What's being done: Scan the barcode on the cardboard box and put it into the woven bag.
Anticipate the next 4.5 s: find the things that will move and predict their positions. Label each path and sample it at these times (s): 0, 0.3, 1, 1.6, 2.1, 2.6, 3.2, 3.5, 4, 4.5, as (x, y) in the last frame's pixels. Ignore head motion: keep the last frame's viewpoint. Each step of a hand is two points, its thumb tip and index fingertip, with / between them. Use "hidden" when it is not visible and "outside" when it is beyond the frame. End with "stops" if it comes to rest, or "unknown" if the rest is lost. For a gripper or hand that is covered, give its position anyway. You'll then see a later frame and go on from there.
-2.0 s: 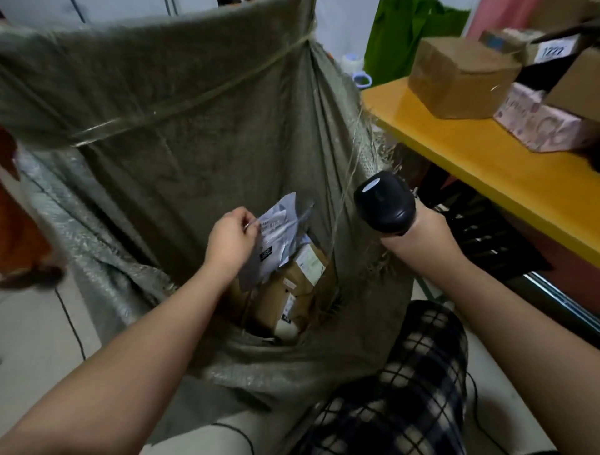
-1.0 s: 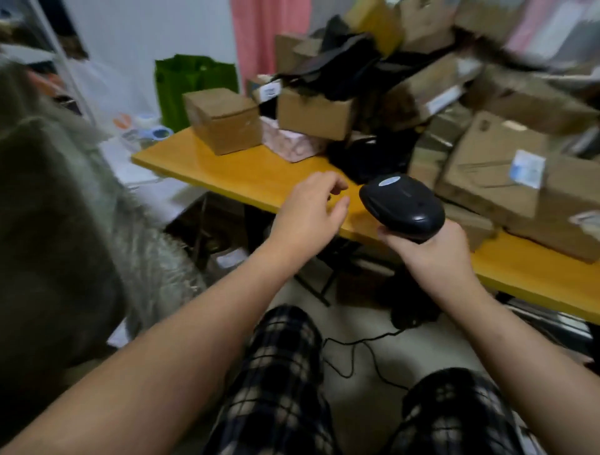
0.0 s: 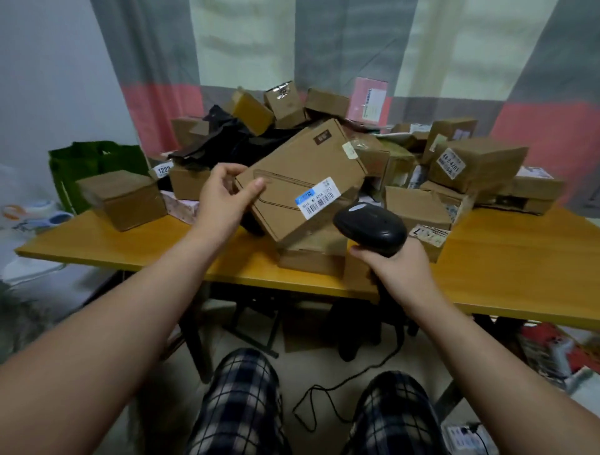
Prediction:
black barcode scanner: (371, 230) (332, 248) (267, 256) (27, 376) (51, 379) (143, 299) (384, 247) (375, 258) (351, 256) (349, 238)
flat cardboard box with blue sticker: (302, 181) (274, 193) (207, 203) outside outside hidden hidden hidden hidden hidden
flat cardboard box with white 122 label: (314, 250) (314, 250) (314, 250) (314, 250) (314, 250) (314, 250) (311, 235) (312, 252) (288, 233) (311, 218)
left hand: (263, 180)/(249, 171) (238, 180)/(228, 169) (164, 227)/(150, 212) outside outside (80, 318)/(75, 302) (339, 284)/(321, 231) (309, 296)/(308, 257) (257, 232)/(237, 214) (266, 238)/(255, 219)
right hand: (348, 249)/(357, 239) (315, 267)/(326, 264) (255, 287)/(256, 269) (24, 410)/(33, 391) (51, 403)/(57, 389) (138, 321)/(141, 315) (362, 262)/(370, 252) (354, 270)/(362, 264) (330, 269)/(336, 259) (326, 252)/(337, 229)

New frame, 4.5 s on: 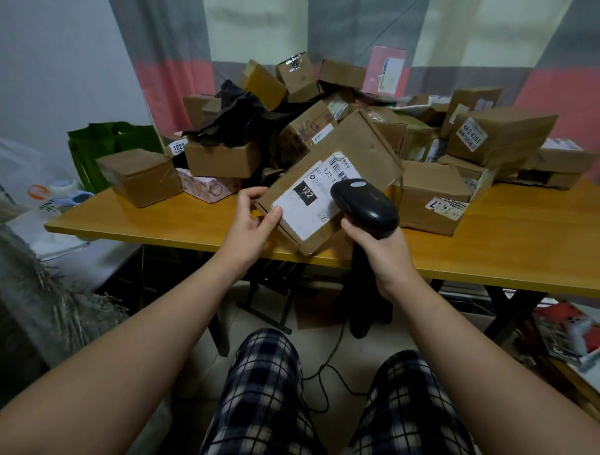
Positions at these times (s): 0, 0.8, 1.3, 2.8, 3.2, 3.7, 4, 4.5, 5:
black barcode scanner: (365, 208) (352, 202) (350, 204) (103, 328) (127, 301) (144, 280) (139, 286) (284, 222) (494, 220)
flat cardboard box with white 122 label: (328, 182) (305, 172) (306, 172) (23, 340) (28, 357) (89, 343) (85, 400) hidden hidden
large grey-green woven bag: (42, 314) (42, 314) (42, 314) outside outside outside outside (76, 313) (76, 313)
left hand: (281, 210)/(270, 192) (293, 208)/(275, 192) (292, 209)/(274, 193) (56, 362)/(35, 351) (47, 382)/(18, 380) (97, 347)/(88, 366) (78, 325)/(63, 324) (220, 241)/(216, 230) (437, 212)/(429, 177)
right hand: (341, 223)/(352, 200) (330, 214)/(338, 212) (326, 219)/(334, 214) (85, 358)/(107, 320) (129, 319)/(140, 294) (151, 294)/(156, 270) (142, 303)/(151, 285) (277, 244)/(285, 220) (465, 230)/(488, 212)

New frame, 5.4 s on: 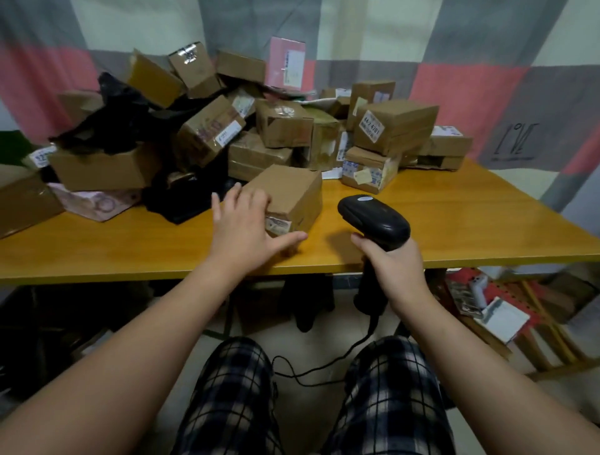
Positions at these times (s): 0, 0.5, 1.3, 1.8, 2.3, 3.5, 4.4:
black barcode scanner: (375, 223) (308, 210) (288, 207) (282, 201) (273, 206) outside (83, 288)
small taped cardboard box with shipping label: (284, 200) (233, 221) (218, 191) (215, 188) (206, 190) outside outside
left hand: (305, 232)/(265, 201) (205, 179)/(203, 177) (225, 232)/(190, 185) (227, 229)/(189, 185) (222, 232)/(183, 190) outside outside
right hand: (351, 236)/(367, 213) (284, 227)/(306, 200) (264, 228)/(279, 208) (258, 221)/(270, 213) (249, 225)/(262, 216) outside (75, 317)/(81, 281)

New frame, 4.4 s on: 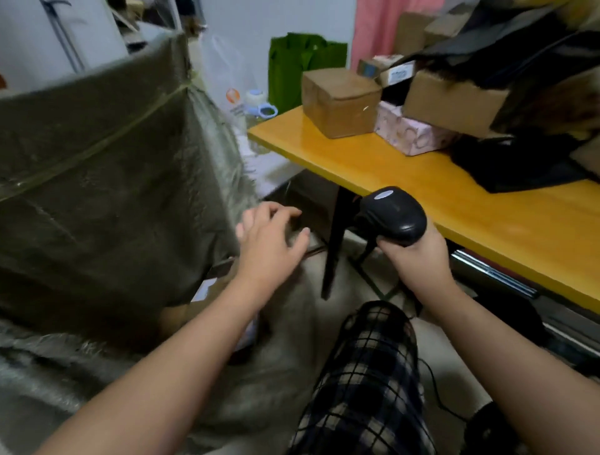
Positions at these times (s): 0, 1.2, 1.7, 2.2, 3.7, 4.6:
black barcode scanner: (393, 216) outside outside outside outside outside
crumpled black mailer with 060 label: (492, 49) outside outside (590, 263) outside outside
left hand: (305, 228)/(297, 211) outside outside outside (592, 139)/(580, 75) outside
right hand: (377, 237)/(393, 208) outside outside outside outside outside

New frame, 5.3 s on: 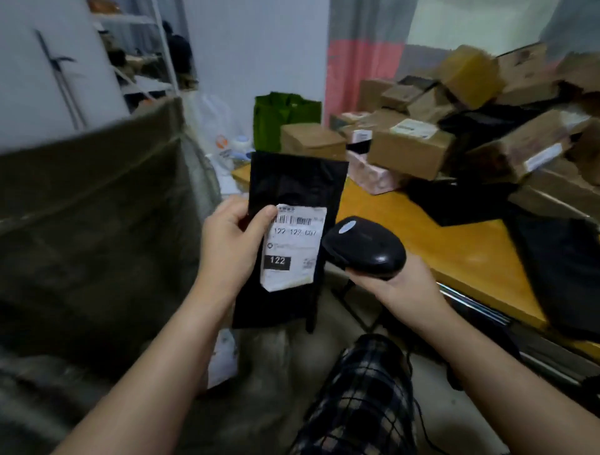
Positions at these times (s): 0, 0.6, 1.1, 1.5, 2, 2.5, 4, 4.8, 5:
black barcode scanner: (364, 247) (240, 284) (271, 274) (376, 246) outside outside outside outside outside
flat black pouch with 122 label: (289, 240) (158, 275) (207, 297) (204, 311) hidden hidden hidden hidden hidden
crumpled black mailer with 060 label: (561, 267) (561, 267) (561, 267) (561, 267) (561, 267) (540, 271) (516, 280) (555, 197) (555, 196)
large grey-green woven bag: (103, 263) (56, 275) (100, 259) (398, 316) stops
left hand: (270, 208)/(266, 218) (149, 265)/(146, 277) (204, 282)/(201, 278) (314, 247)/(313, 234) (597, 322)/(588, 274) (565, 324)/outside (551, 282)/(524, 269) (549, 167)/(556, 170) (546, 166)/(555, 170)
right hand: (343, 275)/(352, 245) (232, 306)/(247, 297) (259, 290)/(269, 283) (358, 261)/(366, 258) outside outside outside outside outside

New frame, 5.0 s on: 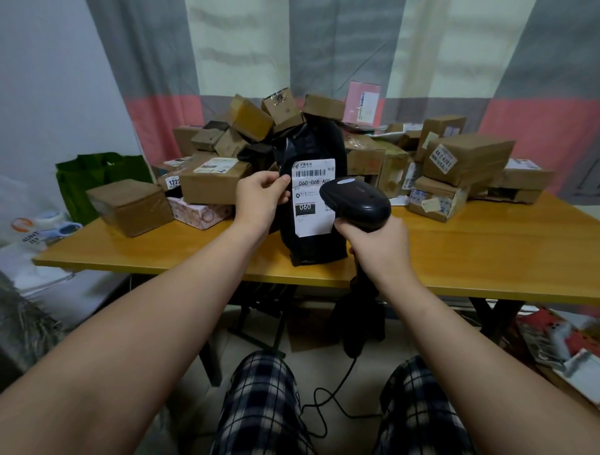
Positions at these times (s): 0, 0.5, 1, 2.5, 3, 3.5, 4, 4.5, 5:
black barcode scanner: (356, 204) (356, 208) (164, 281) (187, 259) (284, 180) (301, 185) (326, 221) (365, 215) (329, 232)
crumpled black mailer with 060 label: (313, 192) (313, 192) (113, 284) outside hidden hidden hidden hidden hidden
cardboard box marked 2-1-3: (214, 178) (214, 178) (214, 178) (214, 178) (217, 177) (219, 186) (269, 236) (291, 215) (288, 216)
left hand: (285, 178)/(289, 179) (290, 185)/(287, 187) (56, 299)/(46, 312) (124, 308)/(118, 294) (229, 207)/(223, 165) (227, 217)/(227, 180) (291, 277)/(288, 242) (275, 231)/(247, 202) (279, 230)/(246, 197)
right hand: (337, 221)/(343, 216) (334, 223)/(343, 214) (149, 312)/(153, 289) (175, 281)/(185, 280) (267, 192)/(272, 185) (281, 191)/(286, 189) (292, 233)/(295, 228) (336, 235)/(347, 212) (307, 246)/(317, 234)

